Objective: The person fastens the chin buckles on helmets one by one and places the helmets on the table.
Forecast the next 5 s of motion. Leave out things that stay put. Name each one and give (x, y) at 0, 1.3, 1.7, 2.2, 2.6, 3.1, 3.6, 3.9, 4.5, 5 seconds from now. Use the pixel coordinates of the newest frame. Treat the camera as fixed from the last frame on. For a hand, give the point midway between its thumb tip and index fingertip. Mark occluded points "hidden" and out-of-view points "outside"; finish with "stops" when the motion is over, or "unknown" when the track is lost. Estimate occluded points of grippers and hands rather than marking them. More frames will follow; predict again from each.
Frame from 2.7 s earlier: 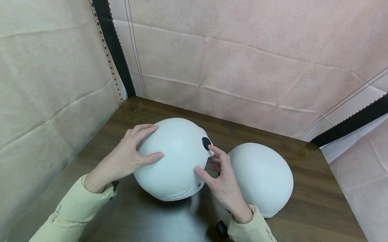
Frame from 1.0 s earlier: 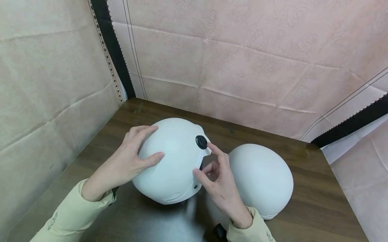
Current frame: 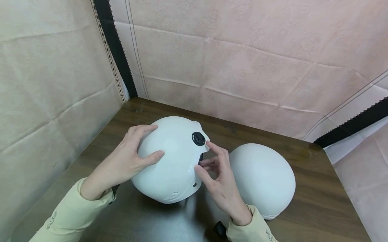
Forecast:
white helmet: (169, 160) (166, 159) (166, 159) (166, 158) (165, 157) (164, 158) (161, 158) (159, 158) (158, 157) (158, 155)
left hand: (159, 139) (155, 138) (158, 138) (156, 137) (153, 136) (155, 136) (152, 136) (148, 133) (148, 129) (142, 126)
right hand: (200, 155) (188, 169) (190, 170) (190, 169) (188, 167) (195, 162) (194, 164) (196, 164) (190, 166) (189, 165)

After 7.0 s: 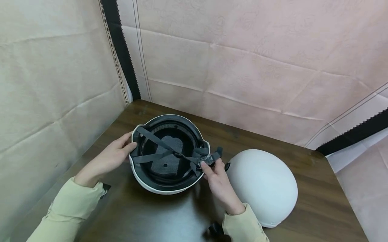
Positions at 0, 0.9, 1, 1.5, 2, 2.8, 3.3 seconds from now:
white helmet: (169, 155) (172, 159) (173, 159) (173, 159) (174, 163) stops
left hand: (136, 137) (139, 143) (139, 143) (156, 125) (193, 145) (209, 150) (205, 122)
right hand: (202, 161) (210, 156) (212, 157) (220, 153) (224, 147) (217, 147) (224, 145)

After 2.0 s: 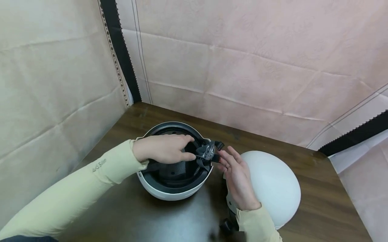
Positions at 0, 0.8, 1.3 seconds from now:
left hand: (194, 147) (210, 152) (204, 123)

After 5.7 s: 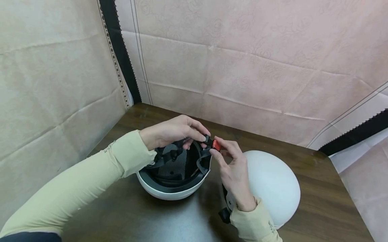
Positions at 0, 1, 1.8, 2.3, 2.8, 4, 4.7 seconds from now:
left hand: (205, 137) (204, 139) (205, 142) (200, 142) (195, 142) (193, 149) (153, 127)
right hand: (211, 145) (209, 148) (208, 148) (207, 147) (206, 151) (209, 155) (210, 155)

